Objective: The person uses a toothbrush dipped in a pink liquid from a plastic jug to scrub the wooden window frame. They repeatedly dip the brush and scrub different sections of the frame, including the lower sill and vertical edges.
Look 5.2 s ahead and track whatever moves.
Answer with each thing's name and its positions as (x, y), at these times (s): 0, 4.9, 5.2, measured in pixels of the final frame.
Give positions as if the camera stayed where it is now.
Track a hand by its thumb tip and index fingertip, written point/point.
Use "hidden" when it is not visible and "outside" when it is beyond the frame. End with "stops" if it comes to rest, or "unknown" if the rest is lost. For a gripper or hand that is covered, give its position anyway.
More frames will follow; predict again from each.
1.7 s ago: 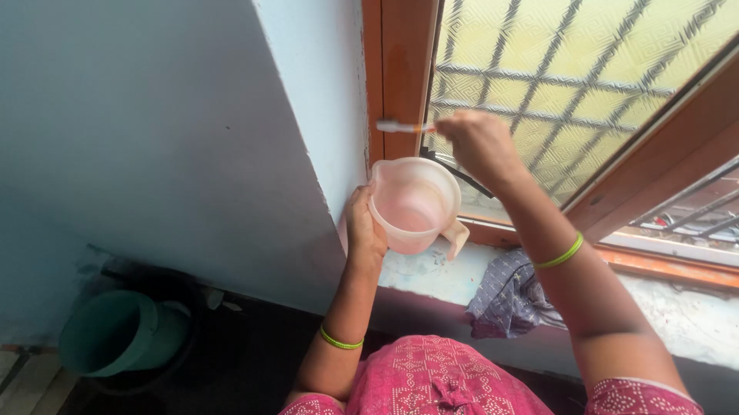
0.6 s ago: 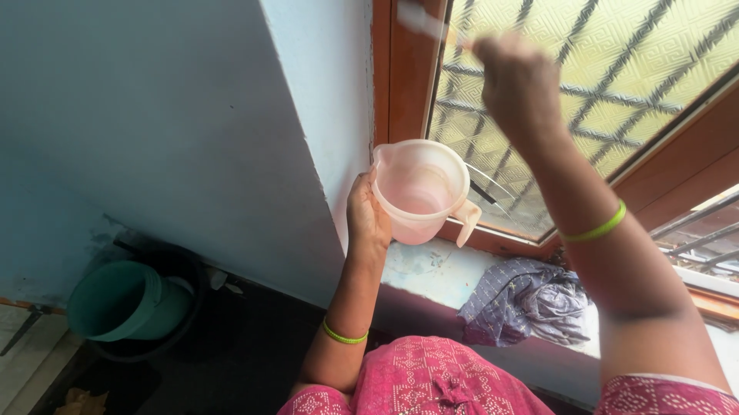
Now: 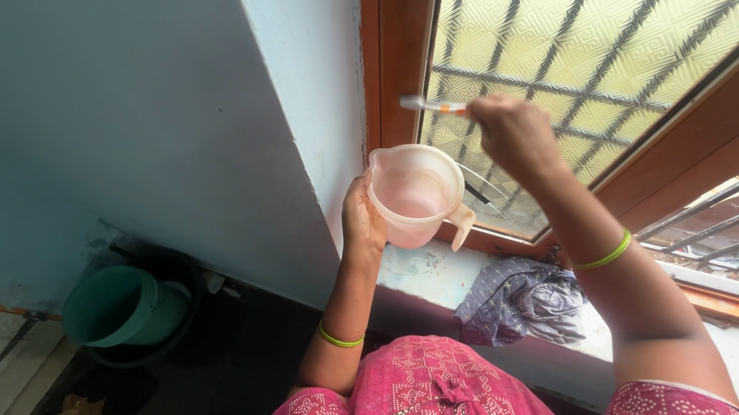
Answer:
translucent pink plastic jug: (415, 195) (403, 147) (399, 153)
orange and white toothbrush: (448, 108) outside (436, 4)
left hand: (364, 173)/(374, 169) (340, 119)/(354, 116) (338, 126)/(349, 125)
right hand: (483, 106)/(470, 114) outside (483, 7)/(469, 8)

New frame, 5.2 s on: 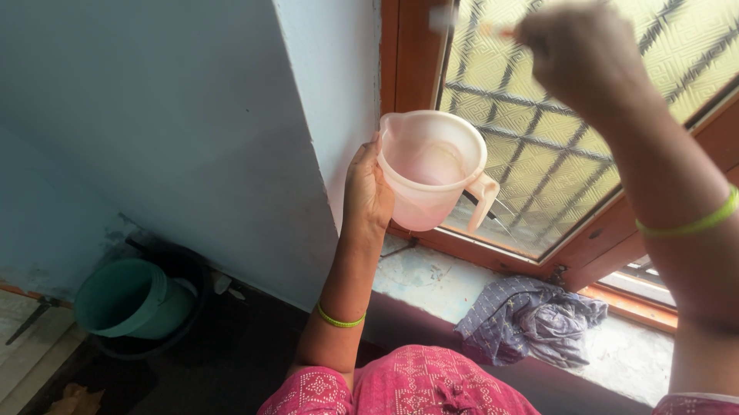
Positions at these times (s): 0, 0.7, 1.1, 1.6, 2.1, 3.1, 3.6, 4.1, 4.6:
translucent pink plastic jug: (431, 168) (430, 173) (425, 202) (424, 227) (419, 226) (403, 240) (411, 231) (410, 239) (408, 246)
orange and white toothbrush: (485, 28) hidden hidden (443, 101) (445, 158) (411, 255) (432, 156) (416, 176) (433, 181)
left hand: (372, 137)/(383, 137) (368, 147)/(382, 148) (370, 173)/(381, 178) (375, 201)/(383, 205) (373, 202)/(382, 197) (384, 208)/(389, 210) (370, 206)/(379, 208) (368, 218)/(376, 218) (365, 224)/(373, 221)
right hand: (531, 34)/(517, 34) (507, 34)/(505, 35) (519, 66)/(494, 58) (480, 121)/(467, 118) (476, 155)/(467, 153) (427, 252)/(426, 253) (458, 171)/(447, 166) (441, 176)/(429, 172) (464, 186)/(453, 184)

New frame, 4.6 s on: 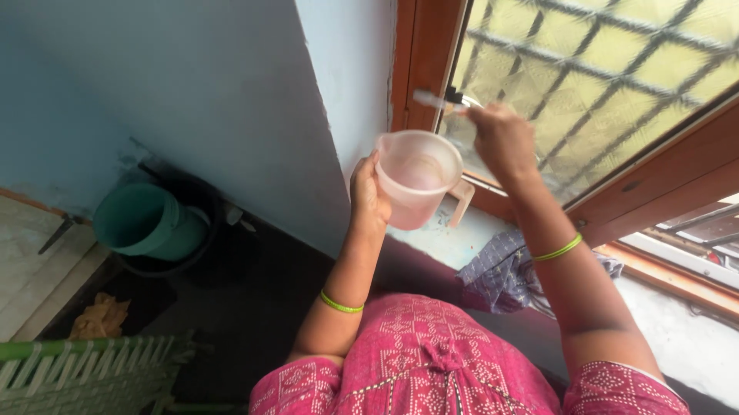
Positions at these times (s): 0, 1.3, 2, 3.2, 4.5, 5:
translucent pink plastic jug: (417, 178) (416, 173) (408, 193) (405, 197) (398, 201) (396, 200)
orange and white toothbrush: (448, 106) (445, 93) (428, 112) (448, 124) (420, 149) (429, 127)
left hand: (372, 153)/(381, 150) (371, 147)/(375, 158) (367, 167)/(371, 176) (364, 171)/(371, 172) (361, 178)/(367, 177) (359, 176)/(364, 181)
right hand: (481, 112)/(469, 110) (469, 106)/(464, 101) (454, 121)/(442, 111) (471, 139)/(458, 134) (445, 152)/(428, 140) (457, 139)/(444, 130)

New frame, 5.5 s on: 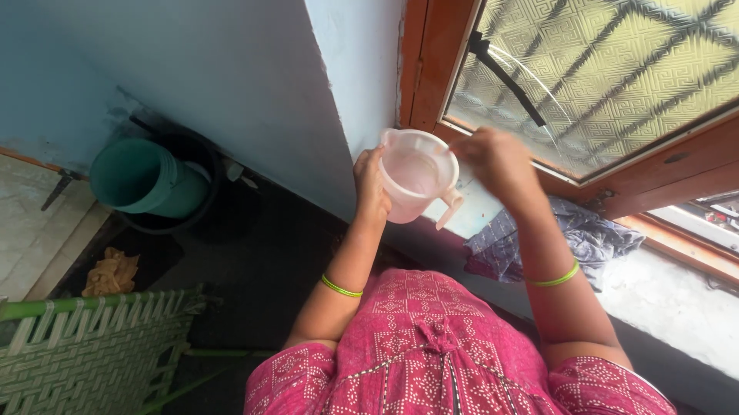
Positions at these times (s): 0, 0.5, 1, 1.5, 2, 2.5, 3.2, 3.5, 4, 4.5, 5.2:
translucent pink plastic jug: (417, 174) (410, 170) (405, 180) (404, 179) (403, 179) (415, 181) (405, 175) (407, 183) (405, 195) (410, 196) (411, 192)
orange and white toothbrush: (445, 151) (470, 94) (445, 113) (429, 118) (446, 115) (429, 171) (463, 113) (476, 86) (459, 121) (440, 129) (438, 165)
left hand: (379, 145)/(382, 154) (371, 141)/(377, 153) (368, 152)/(374, 155) (366, 154)/(371, 162) (365, 153)/(371, 155) (382, 148)/(385, 161) (366, 148)/(373, 155) (370, 154)/(377, 160) (369, 166)/(372, 175) (372, 168)/(377, 174) (376, 164)/(381, 173)
right hand: (469, 159)/(453, 153) (489, 109)/(483, 104) (470, 121)/(460, 114) (449, 120)/(440, 115) (466, 127)/(461, 122) (460, 172)/(447, 169) (480, 115)/(473, 111) (499, 105)/(492, 95) (479, 132)/(471, 124) (454, 129)/(449, 122) (453, 173)/(446, 165)

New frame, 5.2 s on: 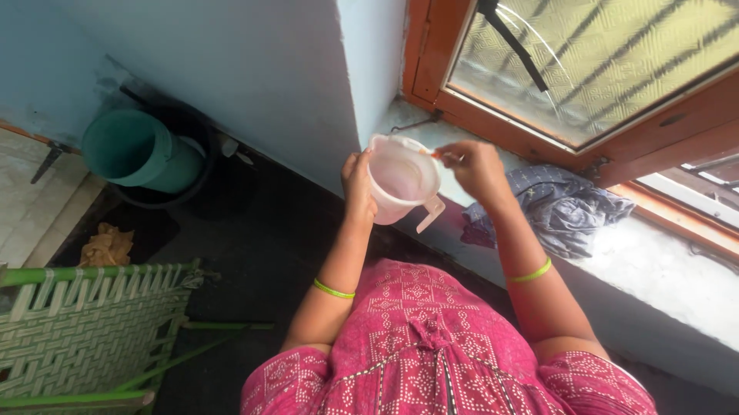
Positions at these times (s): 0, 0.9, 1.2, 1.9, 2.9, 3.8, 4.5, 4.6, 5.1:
translucent pink plastic jug: (403, 179) (415, 176) (407, 178) (407, 173) (440, 185) (474, 193) (480, 198) (474, 196) (465, 188)
orange and white toothbrush: (431, 151) (457, 107) (467, 119) (465, 127) (522, 170) (480, 202) (484, 208) (477, 204) (444, 194)
crumpled blue-grey patterned cloth: (553, 210) (553, 210) (553, 210) (553, 210) (553, 210) (553, 210) (603, 255) (626, 261) (622, 263)
left hand: (366, 149)/(372, 158) (378, 150)/(385, 151) (367, 152)/(373, 158) (371, 140)/(375, 150) (408, 146)/(414, 149) (451, 156)/(444, 163) (458, 161)/(449, 169) (452, 158)/(442, 167) (449, 159)/(447, 163)
right hand: (446, 160)/(439, 151) (473, 113)/(470, 107) (479, 132)/(476, 124) (476, 141)/(478, 132) (533, 184)/(536, 177) (559, 188)/(556, 180) (575, 255)/(579, 242) (591, 257)/(601, 246) (454, 207)/(447, 193)

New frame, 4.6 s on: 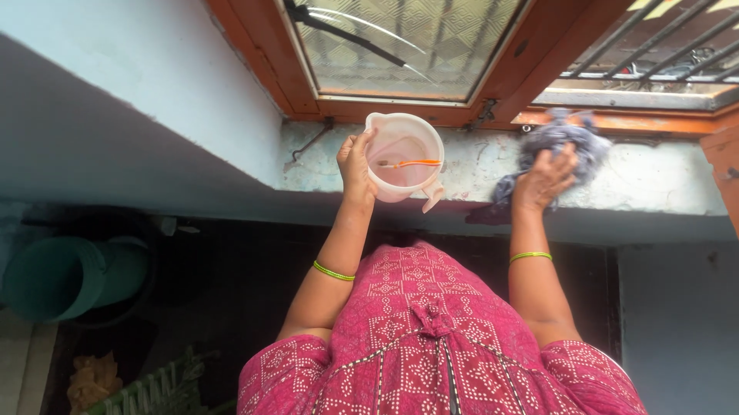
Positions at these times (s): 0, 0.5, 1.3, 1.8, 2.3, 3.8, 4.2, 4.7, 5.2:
translucent pink plastic jug: (404, 157) (391, 153) (327, 161) (328, 162) (327, 163) (334, 160) (332, 163) (328, 166) (337, 159)
orange and white toothbrush: (410, 163) (376, 166) (357, 100) (354, 111) (365, 109) (352, 95) (382, 97) (373, 103) (378, 97)
crumpled blue-grey patterned cloth: (557, 157) (530, 155) stops
left hand: (370, 131)/(364, 143) (365, 133)/(366, 138) (280, 148)/(289, 160) (282, 150)/(288, 164) (282, 149)/(289, 161) (291, 144)/(295, 151) (286, 153)/(290, 156) (281, 159)/(287, 156) (292, 148)/(296, 160)
right hand: (536, 168)/(540, 154) (390, 174)/(379, 164) (372, 105)/(370, 99) (371, 113)/(365, 108) (382, 113)/(376, 107) (364, 96)/(364, 95) (398, 99)/(398, 98) (385, 101)/(388, 102) (395, 104)/(395, 100)

